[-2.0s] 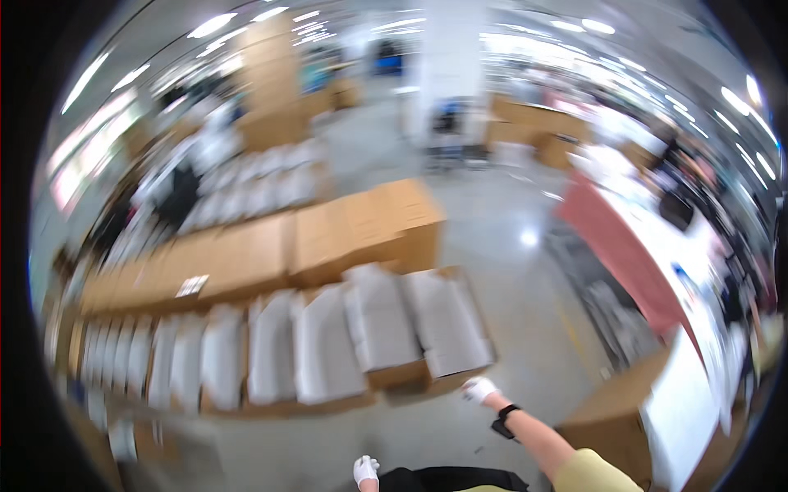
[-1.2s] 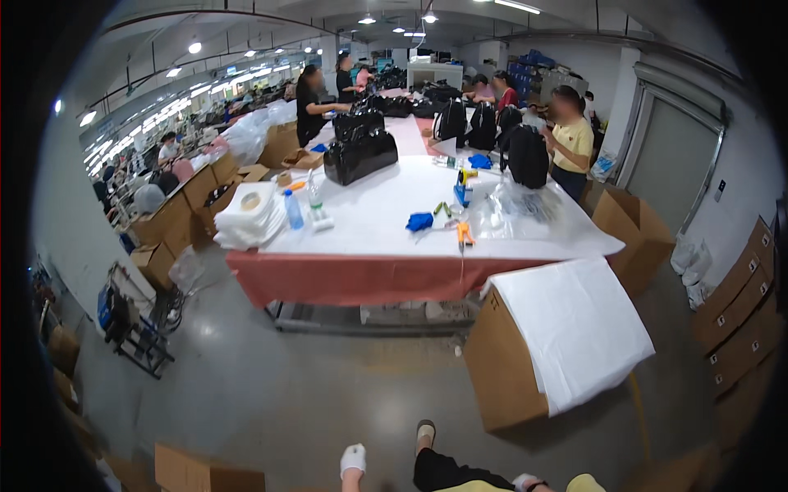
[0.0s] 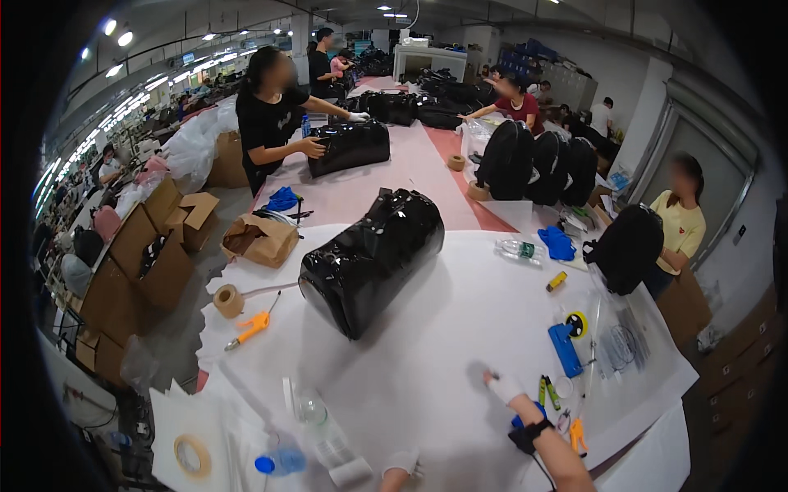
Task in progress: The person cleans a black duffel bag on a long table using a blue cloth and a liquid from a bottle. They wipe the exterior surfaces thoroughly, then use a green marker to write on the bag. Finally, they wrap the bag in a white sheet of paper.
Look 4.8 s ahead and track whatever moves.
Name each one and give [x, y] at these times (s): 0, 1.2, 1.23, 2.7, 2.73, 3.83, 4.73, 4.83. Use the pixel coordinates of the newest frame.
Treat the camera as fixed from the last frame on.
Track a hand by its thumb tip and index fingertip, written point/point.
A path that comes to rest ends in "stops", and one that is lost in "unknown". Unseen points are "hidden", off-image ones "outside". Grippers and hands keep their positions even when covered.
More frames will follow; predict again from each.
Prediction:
glossy black duffel bag: [372, 261] [454, 417] [453, 417] [454, 369] stops
blue cloth: [527, 416] hidden hidden [487, 461] [486, 461] [435, 490] [398, 474] [410, 476]
plastic bottle with blue cap: [281, 461] [281, 461] [281, 461] [281, 461] [281, 461] [278, 445] outside outside
left hand: [418, 452]/[422, 460] [385, 455]/[352, 442] [382, 452]/[350, 441] [469, 465]/[460, 453] [471, 464]/[464, 453] [300, 447]/[267, 439] outside outside
right hand: [481, 376]/[485, 376] [435, 324]/[434, 322] [441, 325]/[438, 318] [496, 462]/[494, 449] [495, 463]/[493, 450] [444, 486]/[437, 472] [414, 463]/[399, 459] [424, 467]/[407, 464]

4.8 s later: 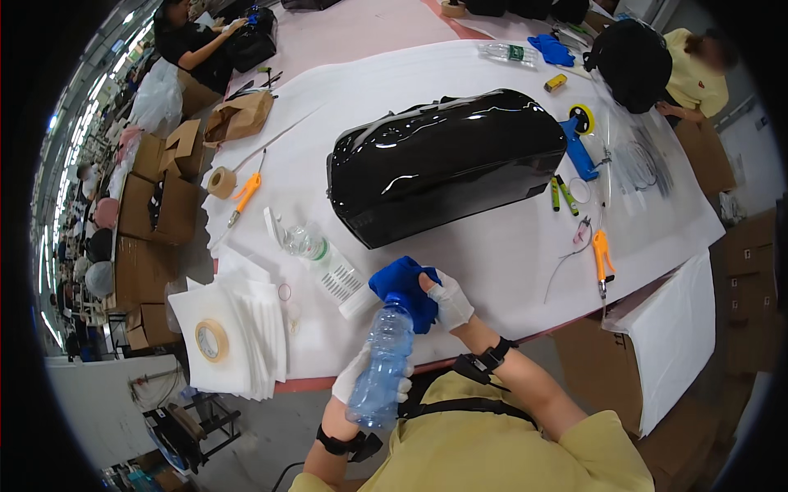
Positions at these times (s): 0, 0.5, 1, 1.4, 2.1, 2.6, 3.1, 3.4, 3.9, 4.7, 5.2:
glossy black duffel bag: [446, 166] [446, 166] [446, 166] [446, 166] [446, 166] [439, 164] [448, 194] [457, 195] [457, 204] [459, 188] [458, 181]
blue cloth: [404, 288] [408, 289] [404, 289] [449, 266] [368, 190] [567, 136] [551, 174] [510, 213] [532, 183] [522, 205] [456, 199]
plastic bottle with blue cap: [383, 363] [412, 372] [396, 366] [294, 324] stops
left hand: [364, 347]/[403, 350] [378, 352]/[421, 358] [375, 352]/[412, 355] [318, 321]/[288, 315] [342, 334]/[331, 326] [338, 162]/[323, 189] [348, 234]/[342, 252] [354, 251]/[347, 263] [362, 265]/[351, 269] [365, 232]/[355, 243] [347, 214]/[343, 233]
right hand: [421, 275]/[406, 276] [428, 275]/[413, 275] [418, 275]/[404, 278] [462, 241]/[452, 243] [330, 210]/[344, 207] [534, 126]/[539, 134] [524, 176]/[529, 184] [474, 224]/[481, 225] [498, 186]/[507, 190] [492, 214]/[503, 221] [429, 219]/[438, 223]

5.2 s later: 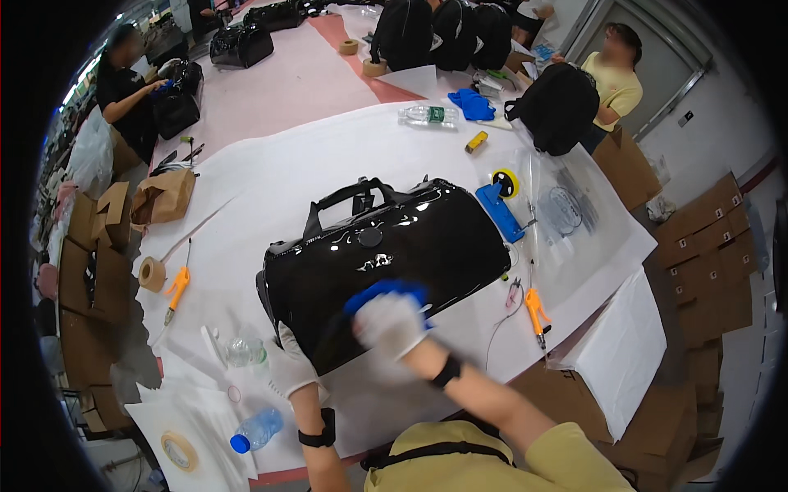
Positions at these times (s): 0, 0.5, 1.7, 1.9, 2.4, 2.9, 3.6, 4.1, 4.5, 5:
glossy black duffel bag: [384, 271] [379, 264] [386, 303] [387, 294] [380, 283] [371, 279] [375, 268] [386, 290] [395, 311] [398, 287]
blue cloth: [387, 299] [336, 320] [404, 257] [490, 259] [472, 282] [422, 290] [512, 250] [527, 217] [503, 230] [445, 290]
left hand: [282, 327]/[280, 342] [274, 321]/[274, 338] [306, 387]/[292, 386] [307, 378]/[295, 375] [279, 354]/[271, 353] [274, 348]/[256, 346] [268, 305]/[260, 325] [227, 327]/[247, 318] [327, 356]/[281, 328] [304, 368]/[288, 350]
right hand: [363, 323]/[372, 325] [306, 352]/[312, 350] [377, 295]/[385, 292] [462, 255]/[471, 265] [448, 291]/[454, 295] [387, 294]/[395, 301] [527, 220]/[516, 224] [516, 178]/[500, 184] [473, 229]/[484, 230] [412, 300]/[427, 302]

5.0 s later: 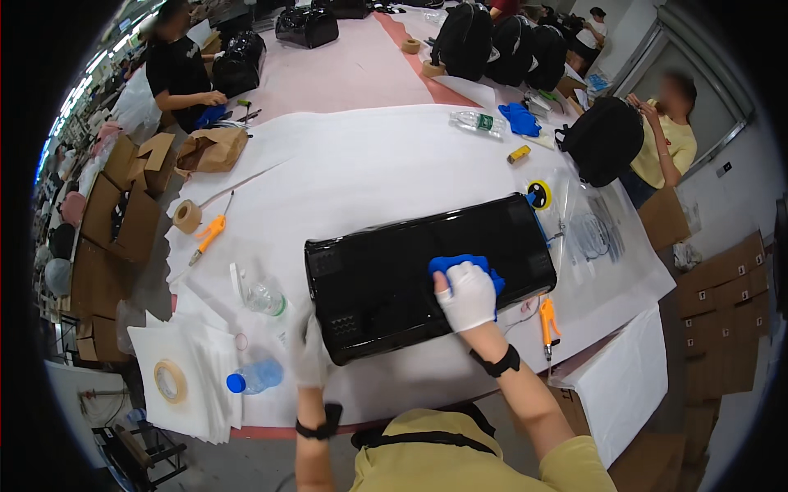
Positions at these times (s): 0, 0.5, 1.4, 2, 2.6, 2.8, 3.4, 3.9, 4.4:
blue cloth: [465, 273] [464, 264] [428, 260] [428, 265] [425, 265] [430, 270] [436, 271] [447, 240] [510, 246]
plastic bottle with blue cap: [255, 376] [251, 375] [427, 344] [422, 346] [412, 345] [364, 362] [262, 366] stops
left hand: [319, 322]/[307, 304] [265, 368]/[236, 375] [397, 337]/[437, 344] [383, 327]/[439, 345] [386, 340]/[421, 349] [370, 394]/[365, 356] [279, 367]/[258, 369] [337, 317]/[301, 297] [353, 316]/[320, 292]
right hand: [434, 276]/[447, 281] [462, 250]/[461, 250] [450, 250]/[434, 249] [455, 244]/[436, 249] [445, 241]/[433, 250] [454, 240]/[439, 246] [460, 243]/[453, 249] [408, 243]/[429, 239] [485, 234]/[492, 241]

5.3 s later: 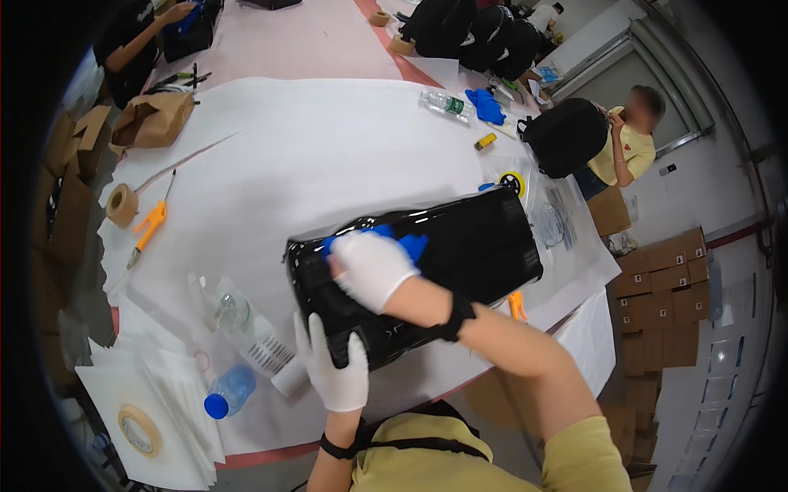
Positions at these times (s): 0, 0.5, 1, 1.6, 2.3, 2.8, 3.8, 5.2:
blue cloth: [376, 246] [384, 246] [349, 287] [412, 300] [509, 258] [496, 250] [526, 238] hidden
left hand: [354, 341]/[318, 315] [355, 342]/[318, 316] [360, 335]/[304, 314] [327, 336]/[317, 308] [338, 337]/[312, 317] [331, 343]/[316, 321] [324, 342]/[295, 324] [323, 316]/[280, 300]
right hand: [350, 258]/[358, 257] [344, 252]/[354, 251] [318, 316]/[327, 308] [408, 307]/[417, 310] [486, 255]/[488, 259] [469, 257]/[475, 259] [504, 236]/[506, 236] [520, 251]/[517, 248]

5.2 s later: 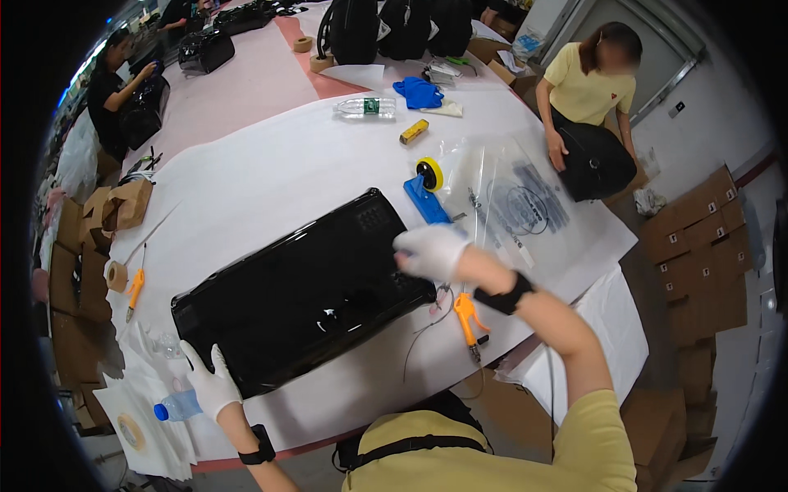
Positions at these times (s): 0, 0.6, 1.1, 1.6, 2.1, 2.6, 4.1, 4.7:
glossy black duffel bag: [302, 293] [295, 295] [294, 289] [284, 291] [287, 295] [293, 293] [303, 294] [310, 294]
blue cloth: hidden hidden [452, 350] [395, 348] [395, 348] [376, 361] [405, 281] [413, 272]
left hand: [213, 351]/[180, 340] [210, 352]/[178, 341] [201, 338]/[173, 329] [193, 339]/[168, 332] [195, 340]/[165, 339] [196, 339]/[167, 341] [302, 296]/[248, 280] [299, 293]/[248, 277]
right hand: [402, 261]/[407, 256] [384, 279]/[390, 274] [412, 328]/[417, 324] [419, 311]/[422, 309] [444, 298]/[447, 299] [376, 343]/[382, 323] [406, 272]/[397, 266] [412, 270]/[411, 267]

